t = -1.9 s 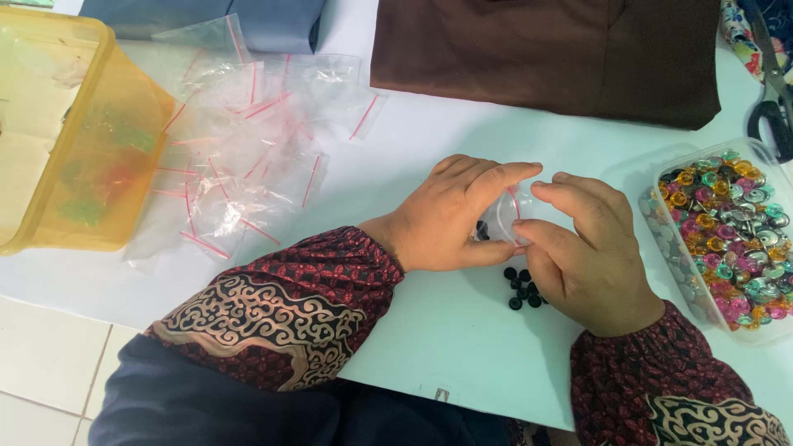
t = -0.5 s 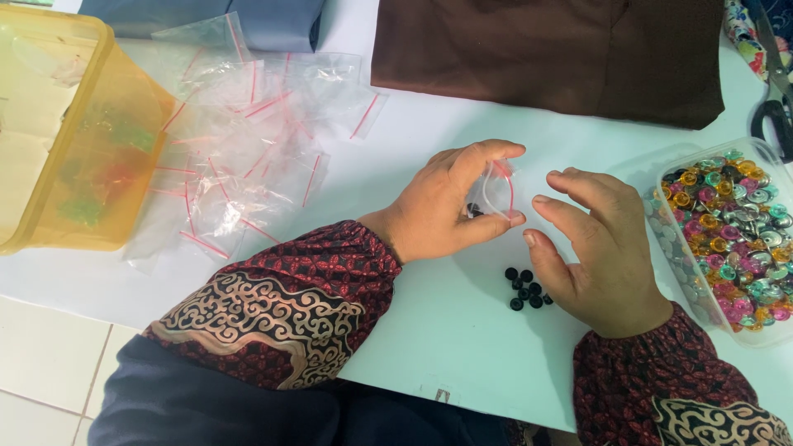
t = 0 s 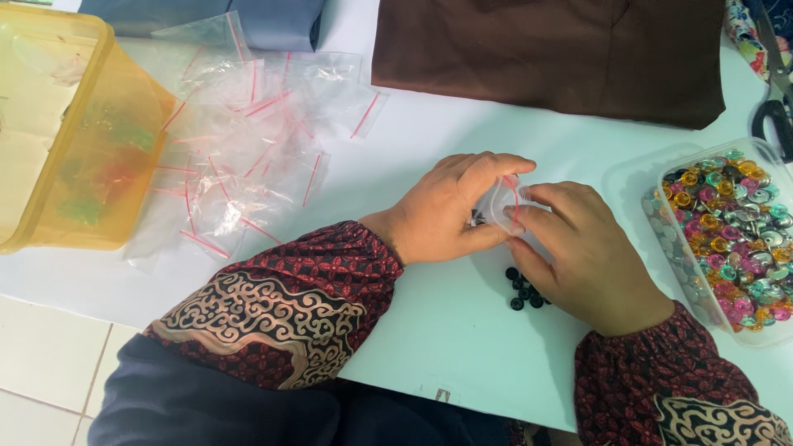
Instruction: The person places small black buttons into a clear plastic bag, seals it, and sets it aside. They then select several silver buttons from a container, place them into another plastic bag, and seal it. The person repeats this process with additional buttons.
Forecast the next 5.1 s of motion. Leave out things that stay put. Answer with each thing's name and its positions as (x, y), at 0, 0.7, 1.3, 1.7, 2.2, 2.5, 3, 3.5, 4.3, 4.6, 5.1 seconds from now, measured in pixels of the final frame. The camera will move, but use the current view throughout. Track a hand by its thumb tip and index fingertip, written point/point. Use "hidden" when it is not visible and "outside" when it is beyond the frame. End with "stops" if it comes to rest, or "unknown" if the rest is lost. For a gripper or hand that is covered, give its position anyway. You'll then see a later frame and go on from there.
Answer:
small clear zip bag: (501, 206) (509, 228) (507, 229) (506, 230) (506, 229) (505, 230) (496, 202) (496, 207) (497, 214) stops
left hand: (514, 229)/(528, 169) (513, 246)/(540, 200) (512, 246)/(540, 201) (510, 248)/(540, 202) (508, 247)/(538, 203) (507, 248)/(539, 202) (508, 221)/(525, 173) (504, 226)/(526, 180) (503, 231)/(528, 191) (504, 229)/(525, 192) (514, 231)/(513, 201)
right hand: (514, 235)/(512, 218) (505, 242)/(518, 242) (503, 241)/(516, 244) (502, 245)/(515, 243) (503, 244)/(512, 242) (503, 242)/(515, 247) (527, 257)/(509, 239) (516, 288)/(504, 272) (524, 267)/(513, 267) (530, 247)/(512, 239) (542, 233)/(529, 226)

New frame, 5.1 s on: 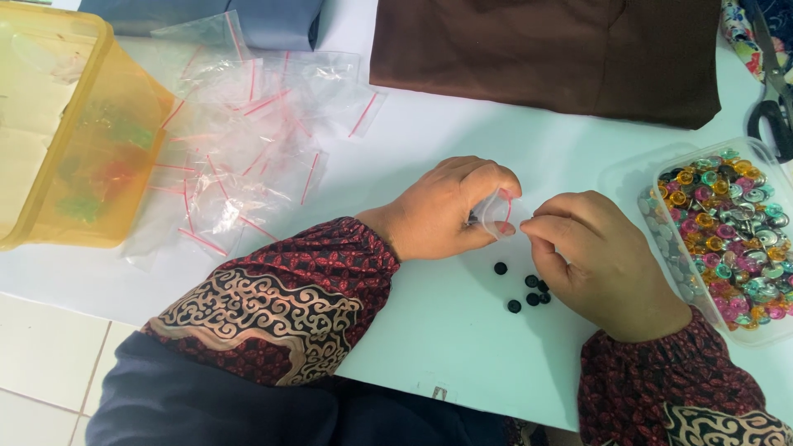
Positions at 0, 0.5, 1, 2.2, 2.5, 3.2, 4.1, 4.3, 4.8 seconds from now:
small clear zip bag: (493, 213) (493, 215) (493, 217) (497, 229) (497, 228) (496, 231) (499, 230) (499, 232) (503, 236)
left hand: (511, 228)/(510, 198) (508, 229)/(508, 199) (503, 231)/(508, 202) (507, 246)/(514, 218) (507, 247)/(517, 216) (504, 250)/(518, 212) (512, 253)/(520, 209) (507, 252)/(520, 215) (507, 248)/(520, 213)
right hand: (539, 230)/(525, 223) (530, 233)/(515, 227) (526, 236)/(511, 231) (522, 237)/(508, 233) (520, 236)/(507, 233) (517, 239)/(505, 237) (532, 245)/(525, 244) (520, 237)/(517, 238) (496, 261)/(509, 238)

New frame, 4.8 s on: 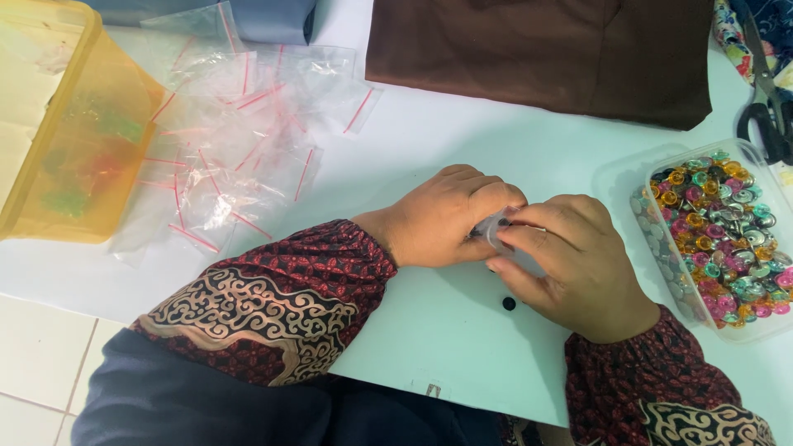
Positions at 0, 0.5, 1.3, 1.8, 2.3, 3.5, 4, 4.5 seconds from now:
small clear zip bag: (498, 233) (521, 195) (499, 211) (465, 144) (480, 164) (500, 221) (503, 226) (501, 232)
small black button: (495, 264) (495, 264) (495, 264) (495, 264) hidden (565, 228) (544, 235) (531, 243)
small black button: hidden (477, 235) (477, 235) (481, 240) (484, 244) (554, 225) (538, 234) (526, 241)
left hand: (502, 245)/(515, 211) (499, 192)/(505, 174) (513, 236)/(526, 179) (491, 170)/(476, 112) (499, 194)/(497, 135) (511, 251)/(531, 197) (507, 256)/(532, 208) (509, 259)/(529, 221)
right hand: (491, 258)/(504, 236) (570, 208)/(567, 213) (523, 236)/(510, 217) (477, 264)/(475, 234) (493, 264)/(473, 254) (563, 232)/(549, 240) (541, 232)/(522, 242) (527, 247)/(517, 250)

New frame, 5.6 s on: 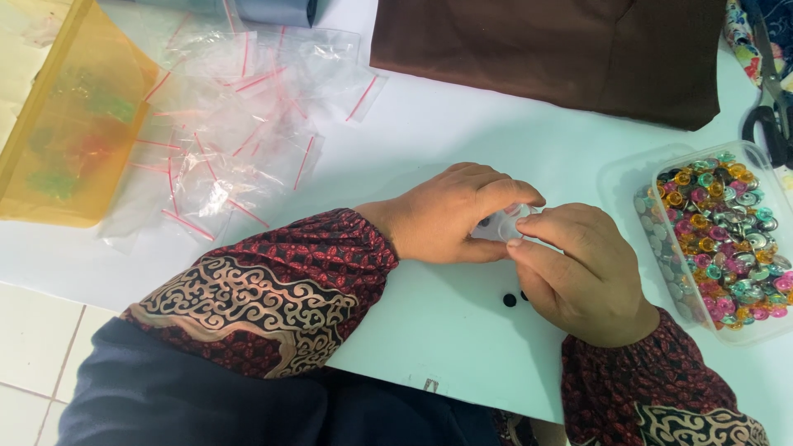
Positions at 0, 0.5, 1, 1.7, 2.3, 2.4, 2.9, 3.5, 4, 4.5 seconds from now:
small clear zip bag: (503, 224) (500, 223) (498, 223) (497, 225) (498, 224) (498, 220) (499, 189) (502, 199) (501, 199) (508, 222)
small black button: (527, 275) (527, 275) (527, 275) (527, 275) (527, 275) (527, 275) (527, 275) (513, 268) (541, 236) (517, 246)
small black button: (527, 293) (527, 293) (527, 293) (527, 293) (527, 293) (527, 293) (527, 293) (537, 262) (545, 237) (524, 260)
left hand: (512, 248)/(534, 209) (511, 247)/(531, 210) (511, 251)/(529, 214) (506, 253)/(525, 216) (505, 250)/(525, 216) (505, 243)/(526, 210) (514, 222)/(528, 164) (514, 231)/(533, 171) (513, 232)/(533, 171) (513, 248)/(539, 201)
right hand: (528, 243)/(517, 246) (512, 244)/(507, 245) (506, 249)/(500, 245) (506, 245)/(501, 246) (506, 246)/(499, 244) (508, 244)/(504, 240) (532, 297)/(526, 258) (525, 268)/(513, 272) (550, 238)/(549, 227) (562, 240)/(559, 242)

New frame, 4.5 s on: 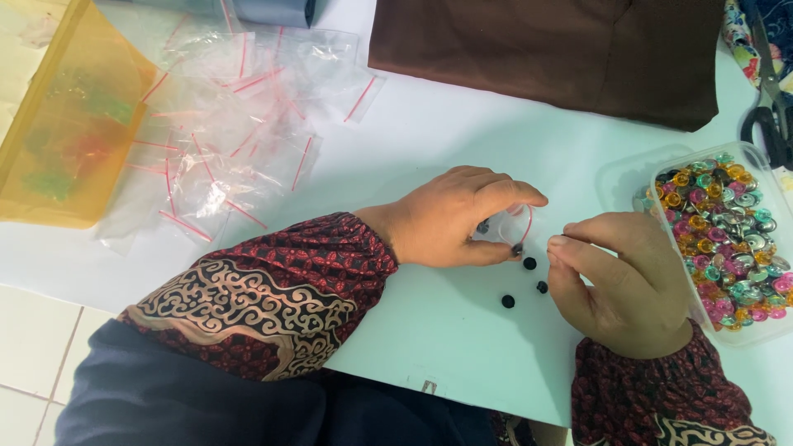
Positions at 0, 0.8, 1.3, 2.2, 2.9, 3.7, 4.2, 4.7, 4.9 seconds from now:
small clear zip bag: (507, 224) (505, 219) (491, 174) (508, 232) (497, 192) (489, 176) (505, 204) (473, 143) (454, 126)
small black button: (517, 249) (468, 321) (468, 321) (526, 236) hidden hidden hidden hidden hidden
small black button: (523, 262) (488, 301) hidden hidden hidden hidden hidden hidden hidden
small black button: (529, 263) (529, 263) (529, 263) (529, 263) (529, 263) (529, 263) (586, 229) hidden hidden
left hand: (512, 250)/(539, 204) (514, 251)/(538, 196) (509, 209)/(516, 148) (521, 267)/(545, 209) (517, 232)/(528, 161) (513, 212)/(520, 152) (524, 246)/(536, 187) (499, 159)/(495, 122) (477, 130)/(473, 98)
right hand: (562, 244)/(558, 245) (548, 245)/(545, 245) (479, 337)/(468, 316) (549, 248)/(550, 245) (505, 289)/(505, 291) (516, 279)/(515, 241) (586, 232)/(596, 232) (543, 258)/(555, 225) (531, 310)/(533, 267)

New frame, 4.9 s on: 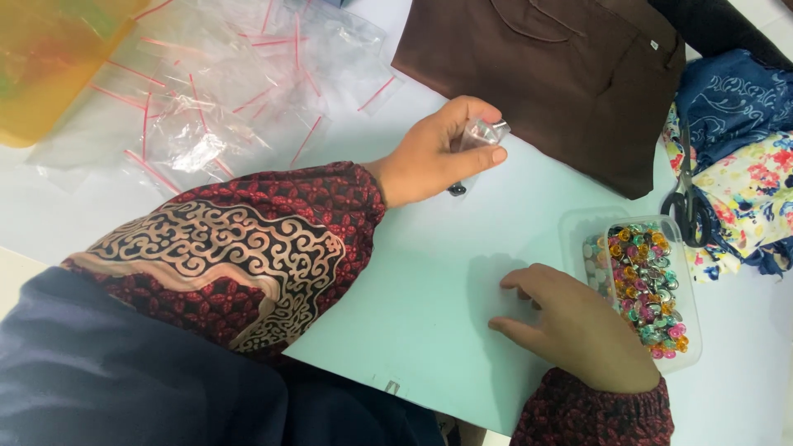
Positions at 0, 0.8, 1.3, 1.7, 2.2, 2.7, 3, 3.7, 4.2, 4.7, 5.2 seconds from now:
small clear zip bag: (476, 146) (490, 181) (501, 254) (504, 244) (502, 231) (501, 233) (504, 259) (490, 207) (464, 190) (458, 213) (469, 201)
small black button: (521, 314) (540, 293) (550, 282) (514, 300) (514, 300) (537, 281) (552, 270) hidden hidden hidden hidden
left hand: (500, 155)/(497, 125) (507, 214)/(514, 169) (501, 285)/(530, 243) (506, 279)/(531, 232) (506, 264)/(532, 222) (502, 256)/(530, 220) (504, 281)/(534, 249) (493, 232)/(518, 185) (470, 194)/(482, 167) (482, 200)/(484, 204) (476, 164)/(493, 175)
right hand: (498, 326)/(504, 288) (510, 313)/(497, 309) (551, 293)/(554, 298) (542, 282)/(550, 283) (555, 267)/(556, 266) (510, 297)/(506, 303) (551, 279)/(555, 283) (490, 226)/(489, 223) (508, 196)/(510, 189) (492, 211)/(498, 191) (467, 223)/(469, 221)

